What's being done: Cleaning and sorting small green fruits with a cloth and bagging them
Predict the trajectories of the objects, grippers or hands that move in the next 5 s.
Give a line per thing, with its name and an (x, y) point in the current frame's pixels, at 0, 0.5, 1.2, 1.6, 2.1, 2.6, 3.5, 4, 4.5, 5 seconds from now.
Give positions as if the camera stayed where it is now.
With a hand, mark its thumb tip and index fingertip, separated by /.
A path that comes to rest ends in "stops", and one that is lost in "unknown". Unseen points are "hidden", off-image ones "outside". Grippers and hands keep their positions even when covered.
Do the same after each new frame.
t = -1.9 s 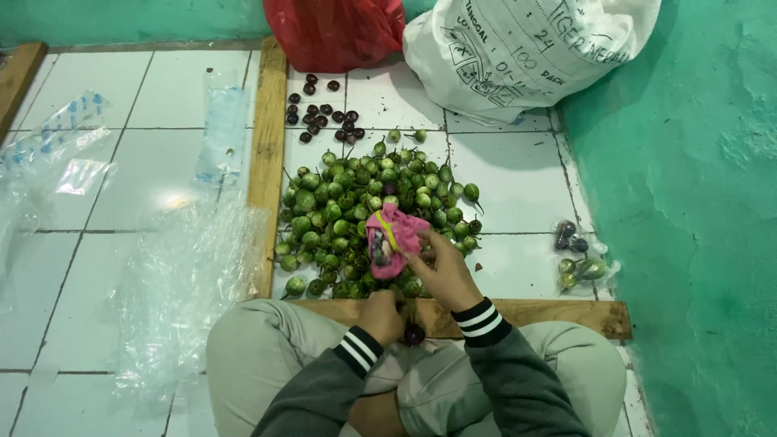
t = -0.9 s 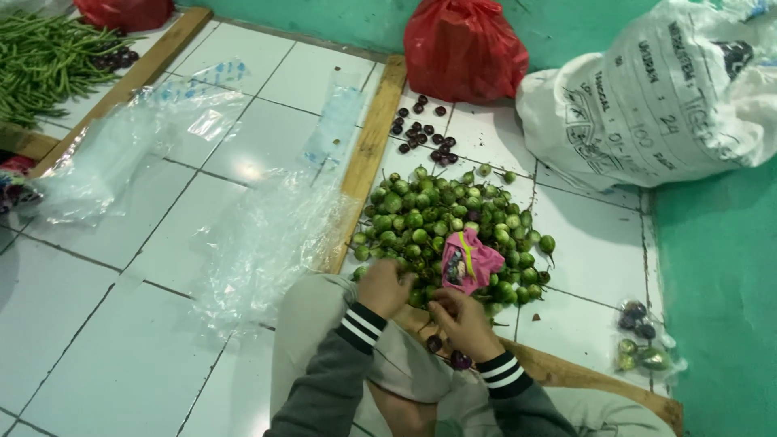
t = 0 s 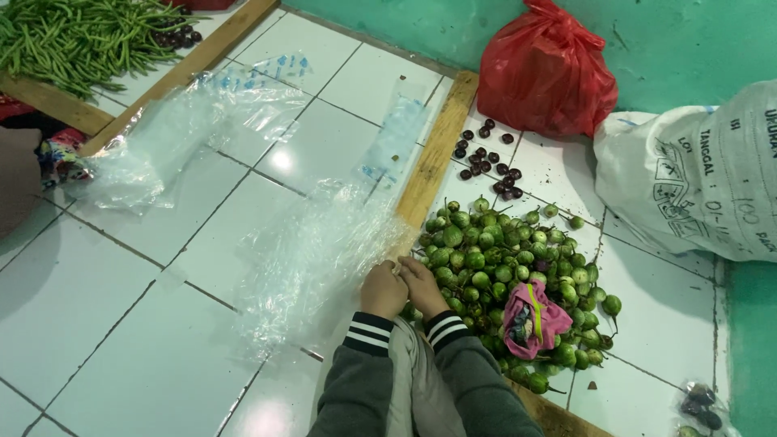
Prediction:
small clear plastic bag: (386, 246) (396, 245) (447, 277) (497, 301) (528, 322) (527, 323) (513, 322) (516, 323) (521, 346) (544, 362)
small purple eggplant: (513, 427) (513, 427) (513, 427) (513, 427) (513, 427) (513, 427) hidden hidden (557, 381) (549, 390)
left hand: (397, 275)/(395, 269) (389, 267)/(376, 252) (421, 268)/(421, 247) (468, 297)/(477, 290) (511, 324)/(525, 329) (506, 326)/(507, 323) (481, 316)/(488, 314) (482, 321)/(492, 316) (541, 357)/(547, 349) (545, 362)/(547, 375)
right hand: (400, 264)/(398, 257) (413, 272)/(406, 259) (467, 310)/(466, 285) (503, 328)/(518, 301) (530, 341)/(530, 334) (512, 358)/(529, 330) (504, 423)/(521, 420) (522, 417)/(527, 422) (547, 395)/(565, 366) (544, 396)/(549, 368)

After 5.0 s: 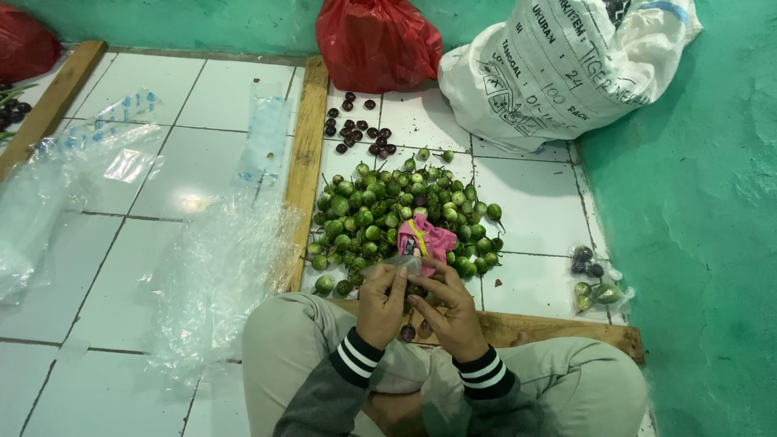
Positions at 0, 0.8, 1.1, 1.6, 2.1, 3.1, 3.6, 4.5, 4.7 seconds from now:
small clear plastic bag: (406, 271) (417, 282) (417, 284) (417, 288) (415, 294) (402, 294) (392, 291) (392, 291) (382, 298)
small purple eggplant: (425, 328) (425, 328) (425, 328) (425, 328) (425, 328) (408, 290) hidden hidden hidden
left hand: (405, 270)/(416, 281) (408, 277)/(414, 261) (406, 276)/(411, 263) (409, 277)/(416, 269) (402, 276)/(412, 270) (397, 274)/(401, 271) (379, 270)/(383, 269) (378, 271)/(382, 269) (370, 270)/(374, 270)
right hand: (412, 297)/(408, 273) (414, 302)/(418, 271) (416, 304)/(417, 273) (427, 298)/(426, 288) (455, 277)/(444, 270) (404, 302)/(407, 280) (423, 310)/(421, 306) (411, 294)/(415, 279) (383, 286)/(382, 277)

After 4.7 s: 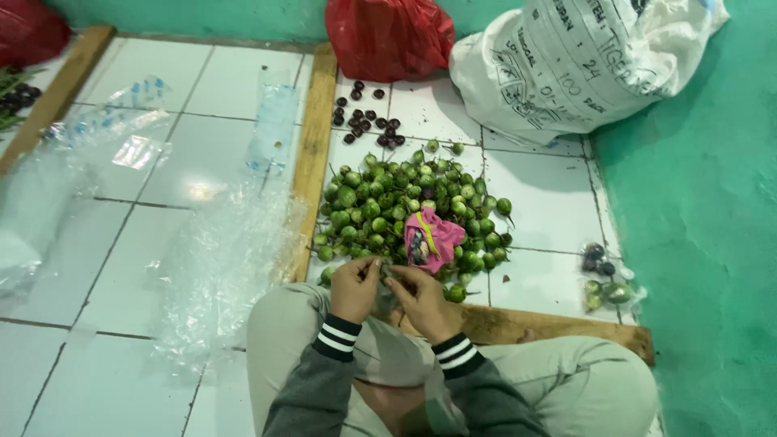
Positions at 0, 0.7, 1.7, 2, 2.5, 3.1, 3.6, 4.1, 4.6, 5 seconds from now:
small clear plastic bag: (387, 289) (401, 288) (420, 305) (447, 303) (438, 311) (482, 267) (450, 295) (450, 288) (446, 283) (456, 294)
left hand: (375, 261)/(380, 261) (394, 280)/(400, 268) (427, 290)/(441, 255) (438, 304)/(456, 298) (434, 298)/(435, 306) (452, 289)/(463, 283) (448, 297)/(454, 291) (440, 287)/(445, 279) (441, 284)/(443, 289) (444, 279)/(442, 293)
right hand: (388, 277)/(388, 268) (402, 276)/(408, 269) (431, 292)/(420, 288) (468, 260)/(451, 249) (459, 302)/(431, 273) (464, 318)/(431, 322) (452, 281)/(443, 284) (451, 292)/(448, 277) (452, 285)/(453, 278) (455, 292)/(455, 280)

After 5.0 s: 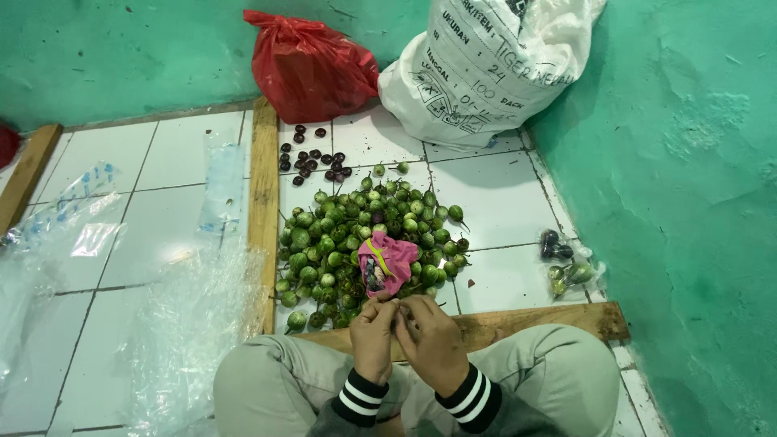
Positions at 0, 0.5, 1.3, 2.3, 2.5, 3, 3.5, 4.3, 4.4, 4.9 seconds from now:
pink cloth with yellow stripe: (386, 263) (386, 263) (386, 263) (386, 263) (380, 261) (403, 264) (471, 247) (449, 255) (450, 256) (413, 270)
small clear plastic bag: (402, 316) (464, 287) (569, 261) (559, 258) stops
small round green eggplant: hidden hidden hidden hidden hidden hidden hidden hidden (371, 253) (400, 267)
left hand: (395, 302)/(393, 317) (451, 279)/(438, 258) (569, 273)/(550, 248) (392, 282)/(393, 281) (369, 269)/(341, 263) (414, 307)/(416, 279) (367, 289)/(365, 282) (377, 253)/(369, 247) (378, 254)/(377, 251) (410, 283)/(406, 261)
right hand: (397, 315)/(396, 303) (477, 275)/(476, 266) (585, 263)/(593, 266) (465, 265)/(485, 245) (414, 296)/(430, 277) (400, 263)/(387, 267) (507, 212)/(472, 212) (482, 222)/(449, 229) (488, 227)/(454, 231) (404, 263)/(406, 272)

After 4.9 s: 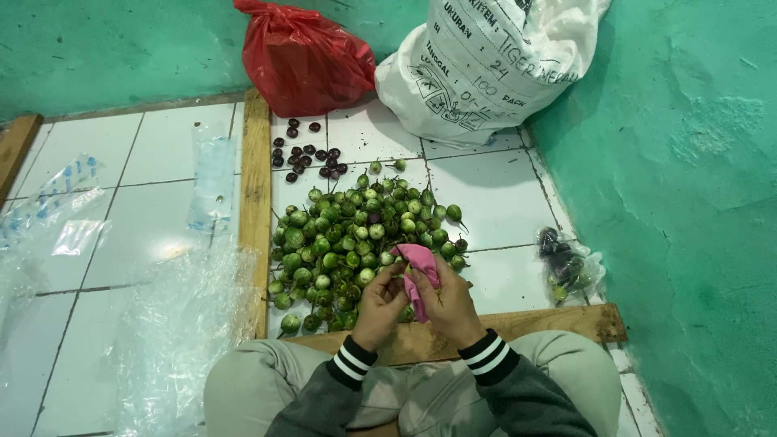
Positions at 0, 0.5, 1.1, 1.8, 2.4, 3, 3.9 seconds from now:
left hand: (415, 287)/(411, 265) (420, 290)/(418, 269) (403, 281)/(416, 285) (398, 279)/(404, 267) (404, 292)/(407, 276) (416, 301)/(409, 273) (404, 284)/(402, 267)
right hand: (410, 269)/(412, 278) (412, 258)/(397, 276) (421, 266)/(425, 283) (402, 278)/(403, 265) (418, 271)/(415, 277) (413, 273)/(416, 287) (403, 279)/(406, 288)

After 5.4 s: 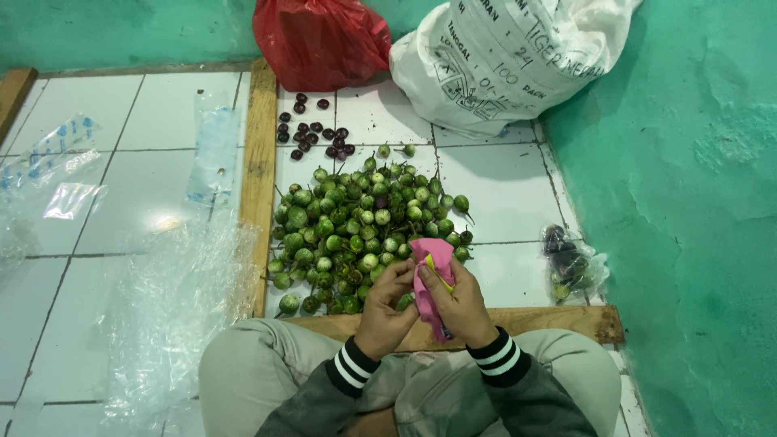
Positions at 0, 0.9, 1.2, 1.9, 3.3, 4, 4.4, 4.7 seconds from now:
pink cloth with yellow stripe: (431, 282) (435, 273) (447, 269) (435, 273) (428, 285) (428, 277) (434, 277) (443, 273)
left hand: (431, 295)/(431, 269) (419, 281)/(418, 260) (398, 263)/(412, 272) (412, 272)/(414, 255) (409, 276)/(416, 266) (406, 271)/(409, 261) (417, 284)/(417, 264) (406, 276)/(414, 267)
right hand: (416, 269)/(416, 268) (424, 264)/(426, 281) (444, 244)/(427, 266) (430, 261)/(427, 278) (417, 266)/(411, 278) (429, 263)/(426, 243) (427, 266)/(426, 285) (434, 247)/(423, 269)

